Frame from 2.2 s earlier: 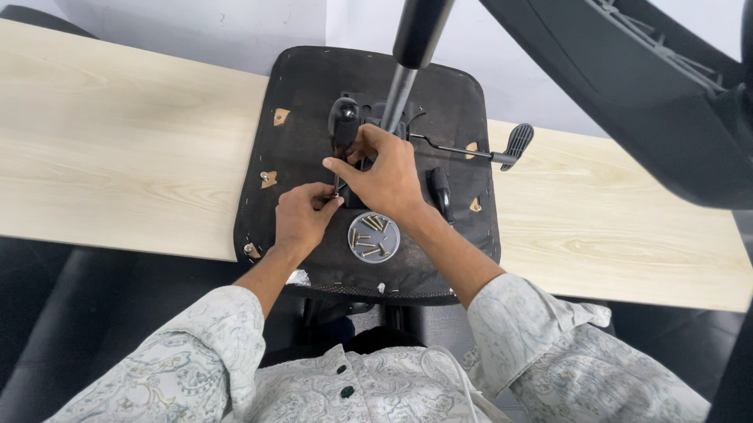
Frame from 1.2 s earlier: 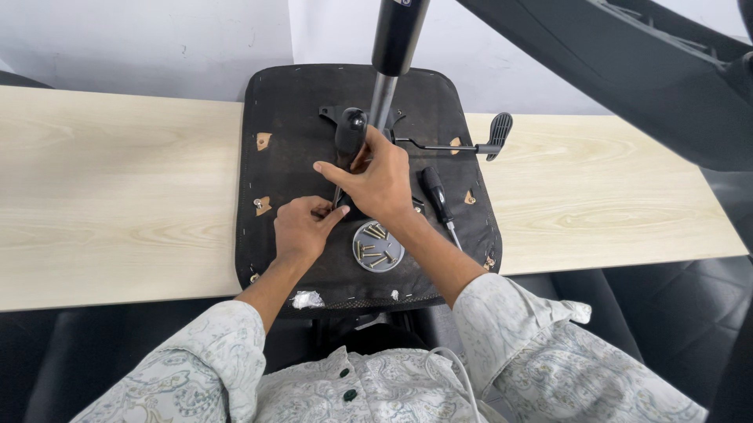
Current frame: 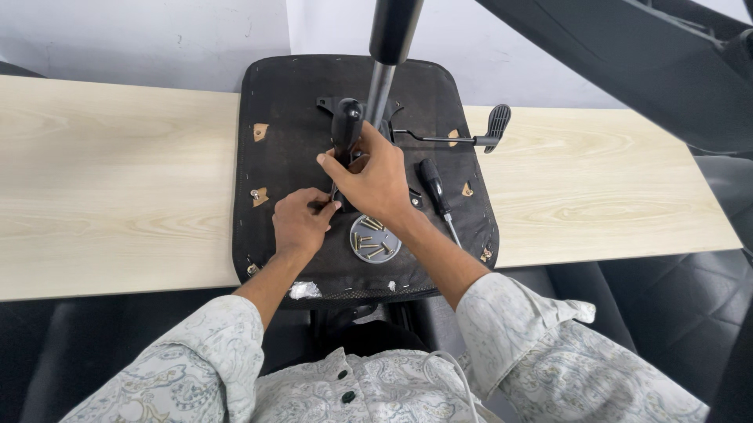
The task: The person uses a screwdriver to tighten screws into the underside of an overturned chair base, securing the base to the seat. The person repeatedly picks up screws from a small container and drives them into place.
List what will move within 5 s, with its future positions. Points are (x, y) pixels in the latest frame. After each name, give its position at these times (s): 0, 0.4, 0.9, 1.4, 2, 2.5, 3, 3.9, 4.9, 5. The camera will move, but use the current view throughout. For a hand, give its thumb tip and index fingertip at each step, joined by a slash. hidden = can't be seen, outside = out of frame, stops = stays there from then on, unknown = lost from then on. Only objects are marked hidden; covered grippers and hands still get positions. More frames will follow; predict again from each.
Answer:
black-handled screwdriver: (345, 136) (342, 137) (344, 141) (323, 133) (334, 137) (344, 146) (317, 132) (263, 137) (244, 136) (243, 133)
left hand: (339, 205)/(330, 205) (337, 205)/(331, 200) (335, 202)/(332, 199) (337, 206)/(330, 202) (337, 207)/(329, 202) (337, 205)/(331, 200) (302, 202)/(288, 197) (261, 199)/(257, 199) (261, 201)/(256, 204) (264, 203)/(256, 205)
right hand: (325, 159)/(339, 148) (326, 165)/(343, 160) (315, 162)/(334, 151) (314, 164)/(336, 155) (329, 167)/(335, 160) (318, 168)/(342, 156) (291, 146)/(311, 141) (252, 151)/(260, 128) (238, 167)/(232, 137) (235, 164)/(236, 143)

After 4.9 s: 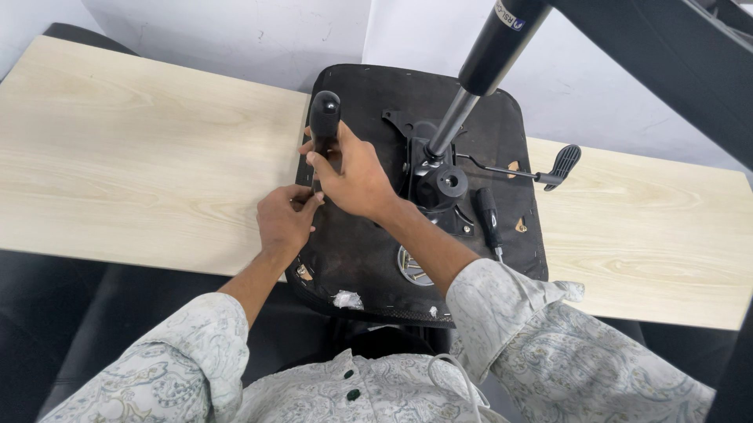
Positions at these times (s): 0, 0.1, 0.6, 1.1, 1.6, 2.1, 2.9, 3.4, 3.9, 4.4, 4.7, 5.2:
right hand: (314, 160)/(312, 131) (312, 156)/(314, 138) (290, 160)/(324, 152) (312, 149)/(320, 140) (306, 154)/(319, 146) (315, 154)/(327, 143) (316, 156)/(318, 140) (304, 159)/(316, 140) (300, 160)/(327, 156) (315, 160)/(315, 137) (306, 162)/(329, 158) (300, 156)/(319, 148)

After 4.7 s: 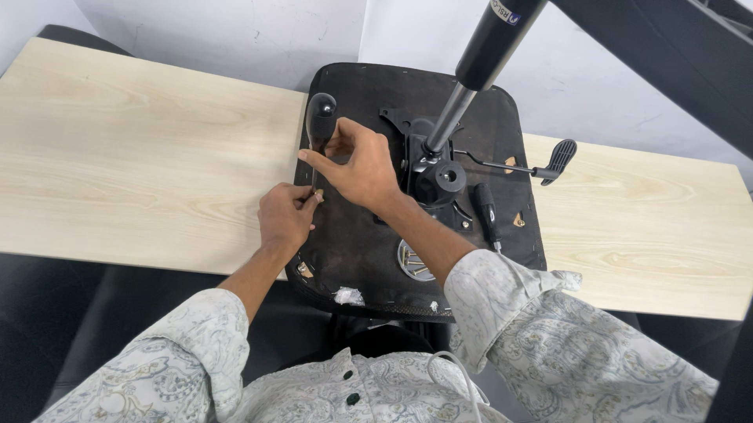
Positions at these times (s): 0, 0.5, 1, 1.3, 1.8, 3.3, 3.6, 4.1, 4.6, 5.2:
black-handled screwdriver: (320, 130) (330, 134) (320, 130) (332, 136) (306, 126) (321, 133) (319, 134) (321, 138) (426, 130) (435, 158)
left hand: (321, 196)/(316, 194) (321, 196)/(317, 195) (320, 195)/(314, 193) (319, 194)/(314, 195) (318, 197)/(312, 196) (323, 191)/(318, 195) (321, 194)/(317, 192) (324, 193)/(319, 193) (359, 211)/(355, 189) (392, 211)/(393, 203)
right hand: (306, 159)/(329, 155) (300, 153)/(318, 146) (297, 155)/(315, 151) (293, 154)/(326, 155) (299, 154)/(310, 133) (292, 158)/(319, 149) (306, 155)/(304, 133) (290, 156)/(319, 153) (399, 132)/(412, 140) (414, 169)/(444, 141)

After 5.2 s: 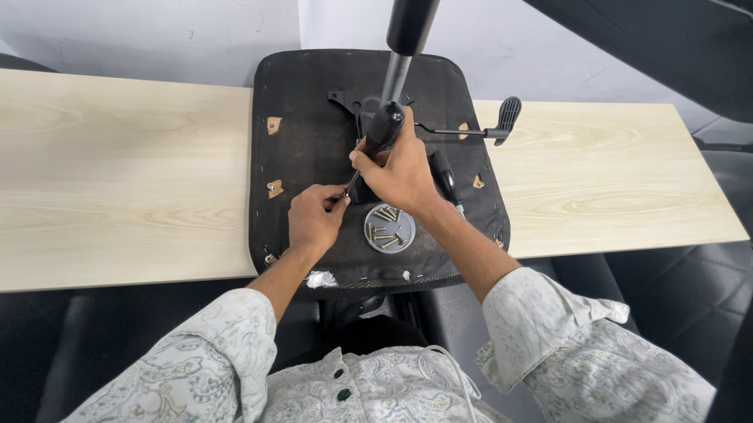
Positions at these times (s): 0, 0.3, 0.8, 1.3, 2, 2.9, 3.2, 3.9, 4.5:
black-handled screwdriver: (375, 139) (377, 138) (360, 128) (352, 124) (318, 145) (286, 180) (263, 183) (274, 170) (280, 166)
screwdriver with ribbed black handle: (452, 193) (452, 193) (452, 193) (452, 193) (452, 193) (452, 193) (444, 191) (448, 179) (435, 146)
left hand: (347, 199)/(347, 191) (347, 198)/(348, 192) (350, 200)/(347, 194) (349, 195)/(344, 191) (336, 211)/(327, 230) (333, 217)/(318, 226) (302, 224)/(301, 210) (298, 224)/(303, 185) (299, 225)/(301, 181)
right hand: (356, 153)/(382, 120) (357, 153)/(382, 115) (332, 152)/(367, 155) (338, 151)/(341, 133) (313, 164)/(321, 158) (410, 183)/(418, 183) (431, 199)/(448, 176) (431, 179)/(446, 161) (407, 154)/(424, 126)

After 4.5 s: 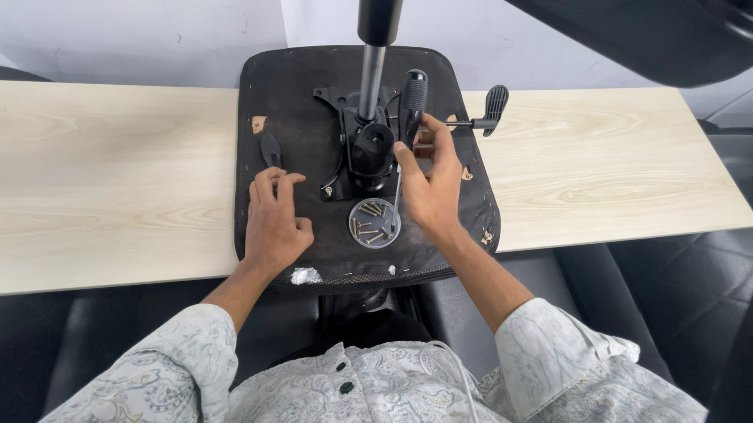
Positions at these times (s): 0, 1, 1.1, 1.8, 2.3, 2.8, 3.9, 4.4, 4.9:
black-handled screwdriver: (274, 163) (269, 180) stops
screwdriver with ribbed black handle: (407, 134) (350, 121) (349, 121) (346, 126) (329, 136) (330, 132) (325, 144) (338, 132) (328, 120)
left hand: (297, 222)/(297, 178) (328, 206)/(319, 178) (335, 200)/(324, 175) (335, 194)/(329, 189) (334, 196)/(332, 190) (338, 195)/(330, 192) (333, 195)/(332, 195) (336, 195)/(332, 191) (334, 195)/(333, 189)
right hand: (399, 148)/(416, 119) (342, 140)/(368, 103) (340, 142)/(365, 104) (341, 149)/(356, 112) (330, 166)/(340, 124) (313, 154)/(344, 146) (304, 166)/(331, 156) (308, 154)/(336, 153) (321, 151)/(329, 145)

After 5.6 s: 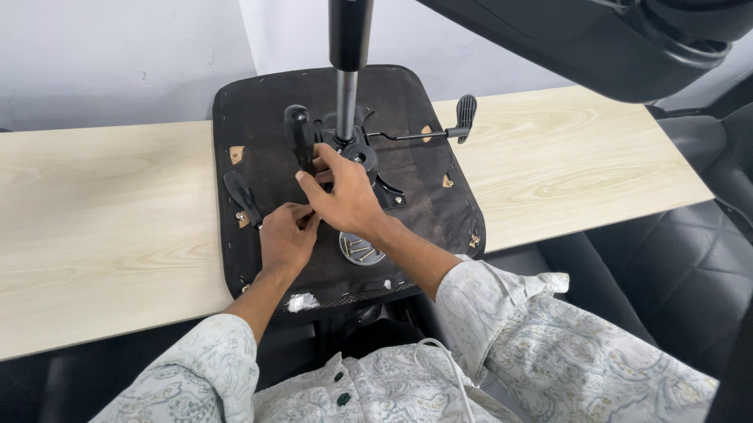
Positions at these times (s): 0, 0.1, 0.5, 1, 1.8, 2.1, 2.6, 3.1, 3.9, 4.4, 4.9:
right hand: (299, 175)/(309, 159) (297, 177)/(310, 158) (291, 181)/(320, 167) (296, 181)/(318, 174) (287, 187)/(319, 180) (295, 183)/(323, 173) (294, 184)/(321, 175) (302, 179)/(311, 161) (294, 185)/(309, 179) (295, 182)/(311, 167) (285, 185)/(318, 178)

